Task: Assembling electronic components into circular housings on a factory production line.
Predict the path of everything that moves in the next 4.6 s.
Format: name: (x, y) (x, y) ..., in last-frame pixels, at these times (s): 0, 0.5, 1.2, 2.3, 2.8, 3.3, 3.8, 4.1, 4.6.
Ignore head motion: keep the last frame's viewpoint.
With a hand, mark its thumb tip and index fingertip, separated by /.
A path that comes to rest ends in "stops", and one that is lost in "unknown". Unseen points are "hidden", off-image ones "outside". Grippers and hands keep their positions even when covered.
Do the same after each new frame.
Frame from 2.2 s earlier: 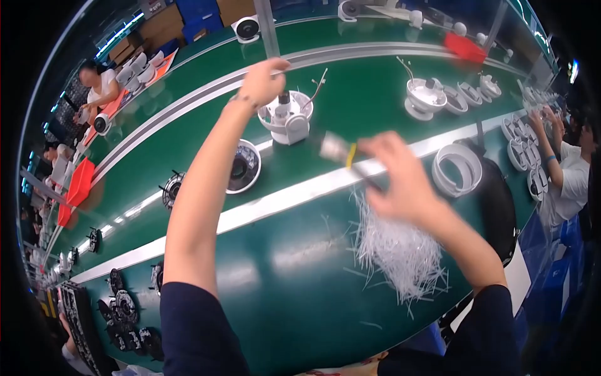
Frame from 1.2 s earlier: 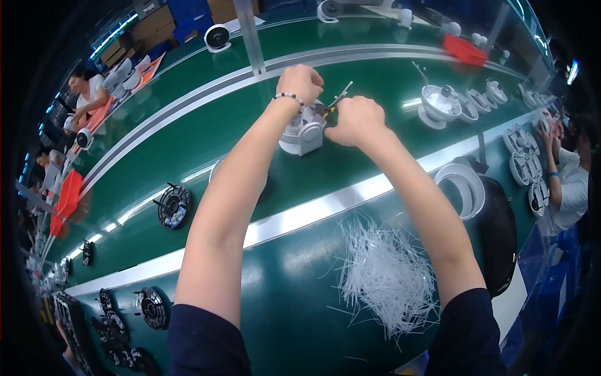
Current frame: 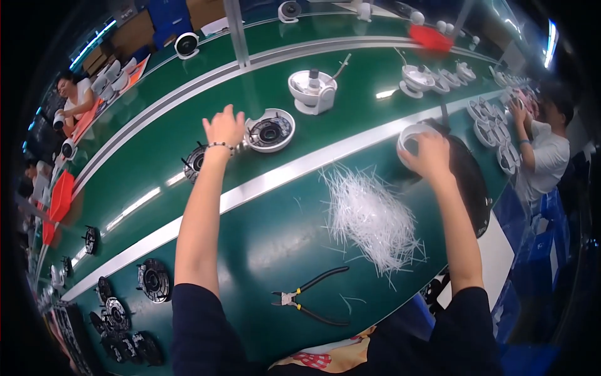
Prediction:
black disc with circuit board: (195, 163) (201, 166) (169, 266) (168, 286) (168, 288) (167, 283) (171, 271) (208, 191) (183, 172)
white ring housing: (418, 144) (427, 138) (242, 232) (163, 286) (165, 290) (164, 284) (169, 270) (208, 189) (183, 171)
left hand: (240, 118)/(228, 108) (189, 168)/(186, 158) (184, 264)/(167, 256) (161, 273)/(187, 245) (165, 275)/(195, 245) (163, 274)/(195, 245) (175, 269)/(193, 239) (169, 196)/(186, 176) (191, 148)/(180, 145)
right hand: (409, 149)/(419, 140) (414, 148)/(419, 146) (266, 235)/(257, 198) (213, 291)/(183, 221) (212, 302)/(195, 229) (213, 297)/(197, 226) (199, 288)/(210, 218) (271, 210)/(287, 157) (402, 139)/(413, 141)

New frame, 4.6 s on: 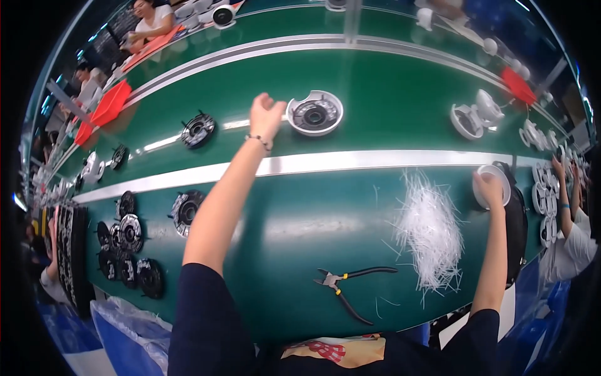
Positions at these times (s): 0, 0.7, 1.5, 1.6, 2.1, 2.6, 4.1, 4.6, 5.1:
black disc with circuit board: (198, 131) (214, 126) (226, 157) (226, 157) (226, 181) (217, 198) (184, 208) (187, 211) (204, 142)
white ring housing: (491, 186) (317, 208) (280, 205) (279, 205) (264, 168) (241, 190) (195, 204) (192, 210) (213, 139)
left hand: (282, 100)/(268, 93) (211, 129)/(185, 110) (232, 159)/(224, 150) (233, 162)/(225, 151) (250, 203)/(257, 162) (212, 172)/(256, 162) (196, 171)/(253, 164) (220, 183)/(252, 175) (223, 118)/(237, 117)
right hand: (476, 175)/(483, 180) (365, 218)/(362, 215) (291, 238)/(280, 172) (292, 235)/(275, 171) (263, 191)/(299, 132) (248, 225)/(284, 143) (234, 234)/(265, 152) (231, 235)/(262, 164) (421, 157)/(442, 139)

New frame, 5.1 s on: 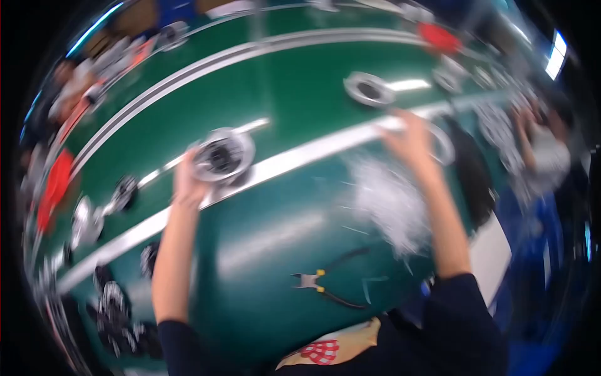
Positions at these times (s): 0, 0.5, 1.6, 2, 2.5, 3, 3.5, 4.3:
black disc with circuit board: (222, 156) (230, 145) stops
white ring housing: (224, 155) (235, 142) stops
black disc with circuit board: (125, 193) (141, 176) (186, 197) (191, 214) (204, 224) (216, 218) (217, 221) (225, 213)
white ring housing: (438, 144) (386, 128) (233, 187) (210, 209) (230, 197) (232, 208) (226, 218) (230, 211)
left hand: (203, 145)/(216, 142) (138, 169)/(127, 169) (218, 211)/(198, 199) (171, 212)/(212, 185) (184, 210)/(223, 189) (184, 217)/(229, 191) (192, 207)/(229, 189) (190, 202)/(232, 186)
right hand: (384, 137)/(397, 118) (405, 155)/(404, 151) (232, 193)/(254, 148) (224, 243)/(221, 161) (231, 223)/(243, 155) (232, 239)/(249, 168) (235, 251)/(228, 174) (233, 244)/(237, 171)

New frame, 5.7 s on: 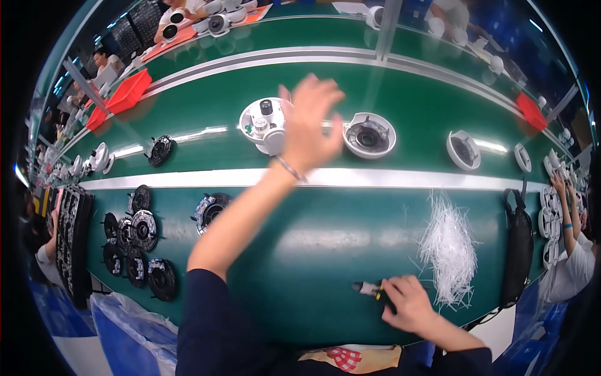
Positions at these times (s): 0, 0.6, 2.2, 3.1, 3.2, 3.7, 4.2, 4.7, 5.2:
yellow and black cutting pliers: (380, 291) (327, 130) (333, 273) (274, 261) stops
stack of white ring housings: hidden hidden outside outside outside (415, 247) (495, 211) (467, 200) (446, 207)
left hand: (331, 112)/(335, 91) (306, 100)/(300, 99) outside (406, 315)/(366, 270) (420, 335)/(379, 287) (417, 270)/(416, 226) (488, 189)/(485, 195) (461, 184)/(458, 156) (346, 155)/(342, 139)
right hand: (390, 306)/(388, 280) (330, 148)/(338, 135) (304, 288)/(294, 273) outside outside unknown

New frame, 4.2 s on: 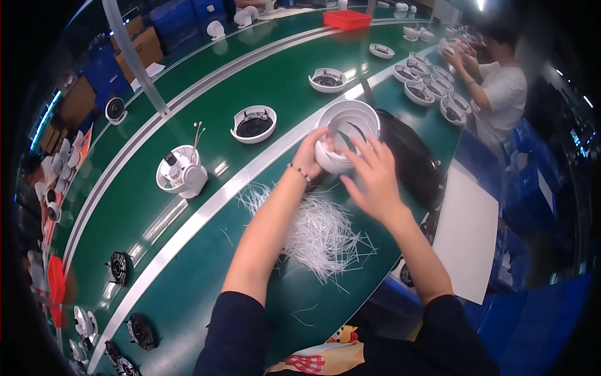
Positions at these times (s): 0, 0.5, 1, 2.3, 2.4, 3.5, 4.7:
stack of white ring housings: (347, 136) (309, 154) (289, 176) stops
black disc with circuit board: (119, 268) (119, 268) (119, 268) (131, 313) (131, 317) (141, 317) (134, 282)
white ring housing: hidden hidden (174, 210) (133, 309) (133, 311) (135, 319) (133, 281)
left hand: (325, 126)/(329, 132) (295, 146)/(275, 127) (171, 218)/(160, 210) (144, 311)/(143, 278) (137, 319)/(142, 281) (134, 304)/(141, 282) (130, 255)/(140, 242)
right hand: (350, 178)/(351, 153) (313, 167)/(314, 160) (183, 236)/(207, 173) (154, 305)/(135, 257) (157, 310)/(134, 261) (158, 322)/(141, 273) (152, 276)/(141, 238)

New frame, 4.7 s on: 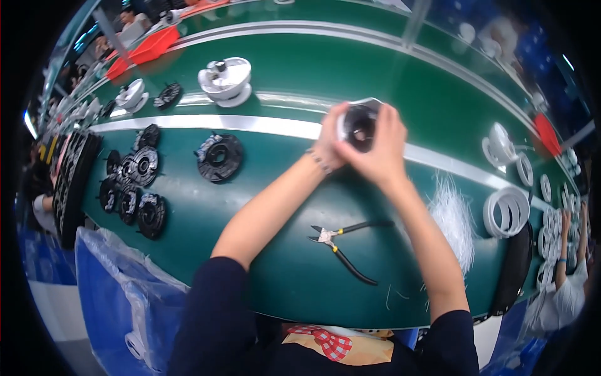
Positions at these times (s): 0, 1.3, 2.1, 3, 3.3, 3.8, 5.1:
yellow and black cutting pliers: (339, 241) (339, 241) (309, 101) (336, 113) (345, 113) (460, 174) (299, 266)
black disc with circuit board: (361, 127) (451, 123) stops
white ring housing: (360, 125) (451, 123) stops
black disc with circuit board: (220, 158) (220, 158) (220, 158) (220, 158) (220, 158) (220, 158) (266, 144)
left hand: (347, 101)/(371, 108) (271, 83)/(272, 83) (283, 80)/(281, 82) (311, 82)/(308, 83) (323, 85)/(320, 87) (411, 182)/(430, 153) (253, 151)/(258, 135)
right hand: (346, 142)/(384, 108) (365, 279)/(362, 220) (322, 123)/(332, 102) (347, 134)/(357, 115) (356, 137)/(364, 118) (459, 224)/(466, 167) (437, 158)/(437, 155)

